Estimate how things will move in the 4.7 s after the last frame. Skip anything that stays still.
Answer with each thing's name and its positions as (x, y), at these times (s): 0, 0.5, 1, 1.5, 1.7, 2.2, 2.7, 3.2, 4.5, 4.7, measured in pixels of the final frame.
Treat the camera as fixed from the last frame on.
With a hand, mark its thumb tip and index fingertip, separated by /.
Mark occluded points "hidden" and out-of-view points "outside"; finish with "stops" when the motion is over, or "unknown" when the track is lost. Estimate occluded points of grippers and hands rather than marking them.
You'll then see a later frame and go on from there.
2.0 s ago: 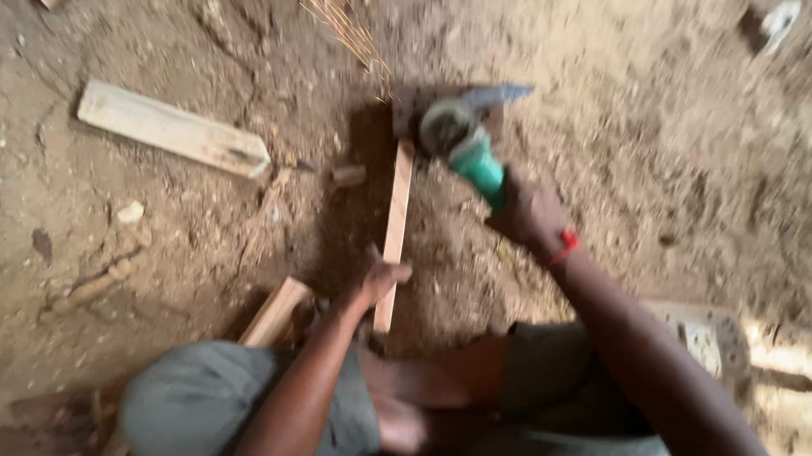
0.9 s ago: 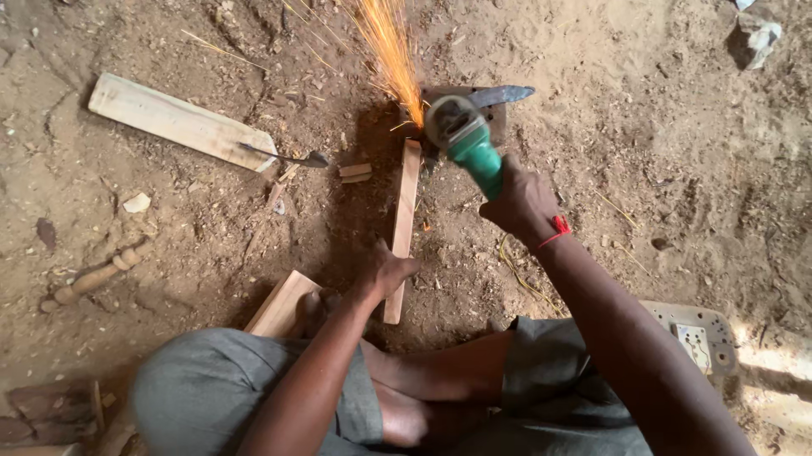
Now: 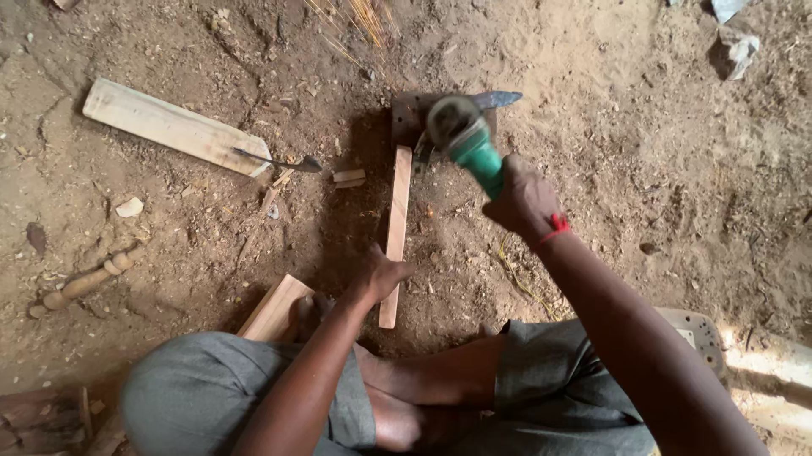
green angle grinder: (473, 149) (473, 144) (468, 148) (477, 133) (466, 142) (484, 134) (472, 129) (458, 139) (481, 130) (465, 134)
wooden bar with curved metal blade: (401, 196) (400, 191) (402, 191) (396, 195) (394, 210) (403, 216) stops
left hand: (420, 267)/(370, 246) (417, 272)/(395, 260) (401, 273)/(385, 278) (403, 256)/(392, 252) (400, 265)/(397, 261) (430, 288)/(416, 269) (448, 334)/(446, 318) (479, 333)/(478, 326) (485, 377)/(484, 380) (482, 372)/(482, 375)
right hand: (499, 201)/(504, 179) (494, 204)/(502, 177) (492, 207)/(500, 178) (482, 208)/(500, 166) (483, 210)/(498, 175) (490, 195)/(506, 154) (492, 199)/(508, 168) (488, 198)/(493, 172) (492, 195)/(505, 165) (488, 195)/(503, 162)

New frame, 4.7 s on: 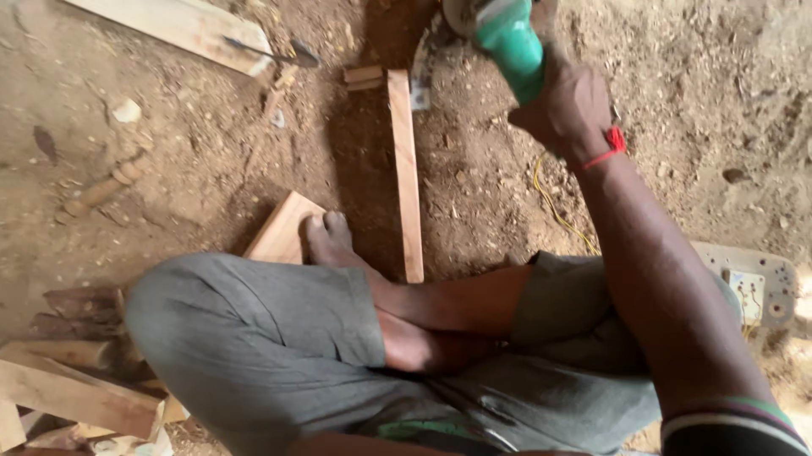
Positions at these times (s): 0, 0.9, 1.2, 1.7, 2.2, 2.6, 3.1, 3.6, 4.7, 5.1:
green angle grinder: (505, 28) (514, 26) (492, 23) (593, 18) (519, 50) (548, 34) (557, 27) (538, 35) (527, 32) (517, 43)
wooden bar with curved metal blade: (402, 125) (402, 125) (395, 127) (396, 147) (406, 161) (414, 151) (412, 155) (408, 155) (399, 143) (399, 142)
left hand: (483, 310)/(482, 313) (437, 217)/(435, 217) (422, 210)/(399, 222) (407, 205)/(395, 185) (427, 225)/(432, 218) (444, 226)/(442, 232) (440, 232)/(433, 240) (437, 229)/(431, 245) (429, 222)/(411, 238) (426, 220)/(414, 232)
right hand: (527, 111)/(549, 66) (530, 100)/(551, 60) (519, 103)/(529, 58) (570, 102)/(596, 63) (529, 131)/(552, 68) (533, 127)/(580, 45) (531, 117)/(586, 30) (534, 118)/(573, 38) (522, 119)/(558, 36) (518, 122)/(550, 39)

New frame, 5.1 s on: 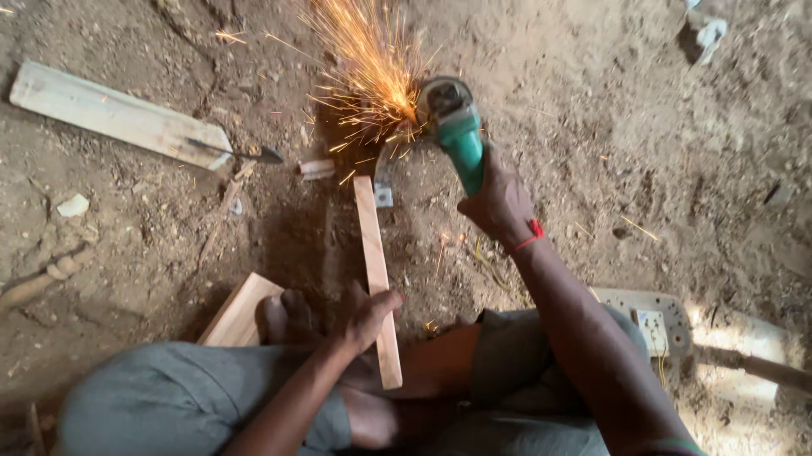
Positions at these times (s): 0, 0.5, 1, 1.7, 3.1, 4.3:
green angle grinder: (458, 130) (463, 121) (453, 122) (445, 134) (445, 149) (499, 113)
wooden bar with curved metal blade: (369, 224) (368, 210) (367, 199) (364, 199) (365, 204) (370, 210)
left hand: (398, 290)/(386, 303) (386, 280)/(385, 292) (381, 269)/(381, 275) (376, 272)/(375, 284) (374, 270)/(376, 279) (382, 280)/(352, 264)
right hand: (468, 194)/(485, 127) (460, 196)/(479, 137) (464, 198)/(481, 140) (454, 217)/(467, 154) (459, 226)/(467, 166) (487, 176)/(514, 128)

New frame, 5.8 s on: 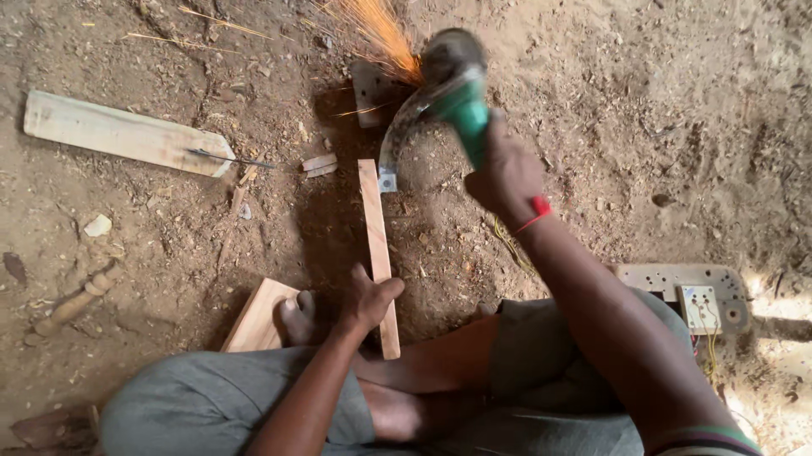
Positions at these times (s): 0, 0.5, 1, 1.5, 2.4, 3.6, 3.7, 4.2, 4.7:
green angle grinder: (463, 96) (503, 92) (477, 105) (473, 93) (440, 130) (441, 151) (444, 132) (443, 129) (446, 138)
wooden bar with curved metal blade: (373, 208) (373, 211) (376, 211) (378, 206) (369, 201) (362, 206) (361, 196) (362, 198) (364, 211)
left hand: (398, 280)/(372, 274) (397, 283)/(374, 281) (401, 283)/(385, 283) (405, 289)/(389, 290) (390, 272)/(377, 277) (378, 270)/(341, 235) (381, 270)/(381, 275) (380, 265)/(381, 275) (384, 263)/(386, 263)
right hand: (485, 170)/(494, 112) (504, 167)/(523, 122) (496, 176)/(507, 126) (487, 179)/(497, 138) (466, 192)/(475, 135) (465, 218)/(473, 165) (458, 218)/(466, 168) (457, 208)/(473, 155) (459, 196)/(475, 145)

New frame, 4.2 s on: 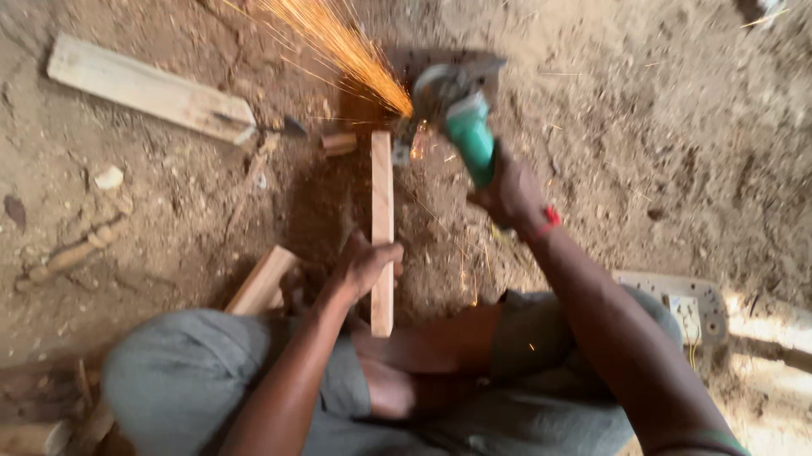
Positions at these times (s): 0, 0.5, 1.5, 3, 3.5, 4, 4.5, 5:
green angle grinder: (466, 122) (468, 130) (509, 97) (450, 119) (451, 119) (456, 128) (448, 139) (459, 138)
left hand: (395, 250)/(395, 260) (400, 247)/(401, 248) (410, 260)/(397, 269) (412, 260)/(382, 251) (404, 262)/(384, 265) (399, 258)/(375, 271) (394, 256)/(370, 267) (394, 252)/(383, 267)
right hand: (474, 199)/(493, 149) (476, 188)/(495, 139) (502, 167)/(527, 134) (490, 178)/(494, 141) (484, 187)/(488, 152) (488, 193)/(489, 151) (484, 201)/(484, 158) (483, 202)/(490, 158)

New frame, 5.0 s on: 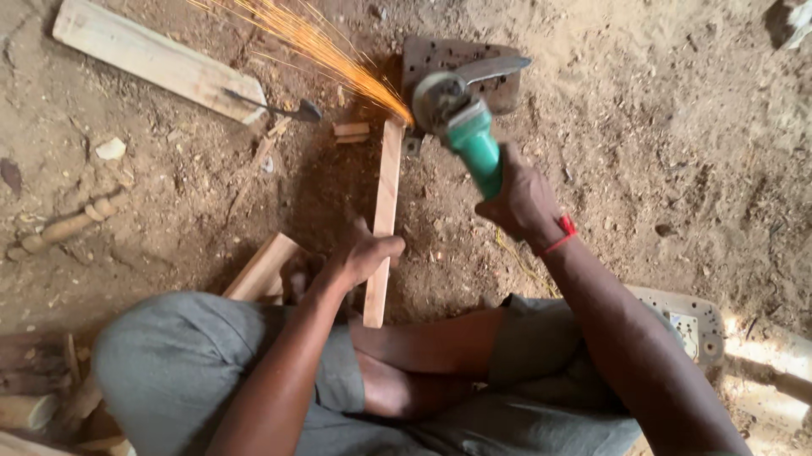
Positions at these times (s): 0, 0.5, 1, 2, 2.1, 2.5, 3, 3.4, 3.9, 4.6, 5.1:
green angle grinder: (469, 130) (481, 112) (473, 143) (479, 124) (486, 97) (490, 102) (479, 113) (489, 98) (546, 114) (470, 128) (485, 119)
wooden bar with curved metal blade: (388, 176) (390, 167) (396, 180) (401, 190) (404, 187) (403, 195) (405, 201) (406, 199) (404, 206) (387, 179) (386, 170)
left hand: (395, 241)/(382, 255) (398, 240)/(393, 252) (409, 242)/(408, 239) (437, 255)/(437, 269) (437, 260)/(438, 272) (443, 265)/(443, 285) (444, 267)/(445, 280) (443, 272)/(446, 290) (436, 271)/(437, 278) (397, 248)/(394, 256) (390, 245)/(381, 261)
right hand: (488, 198)/(499, 153) (488, 200)/(502, 157) (494, 201)/(506, 156) (489, 190)/(510, 142) (488, 187)/(511, 144) (484, 185)/(506, 135) (486, 187)/(508, 134) (490, 181)/(513, 143) (532, 171)/(555, 136) (498, 191)/(503, 143) (488, 202)/(503, 149)

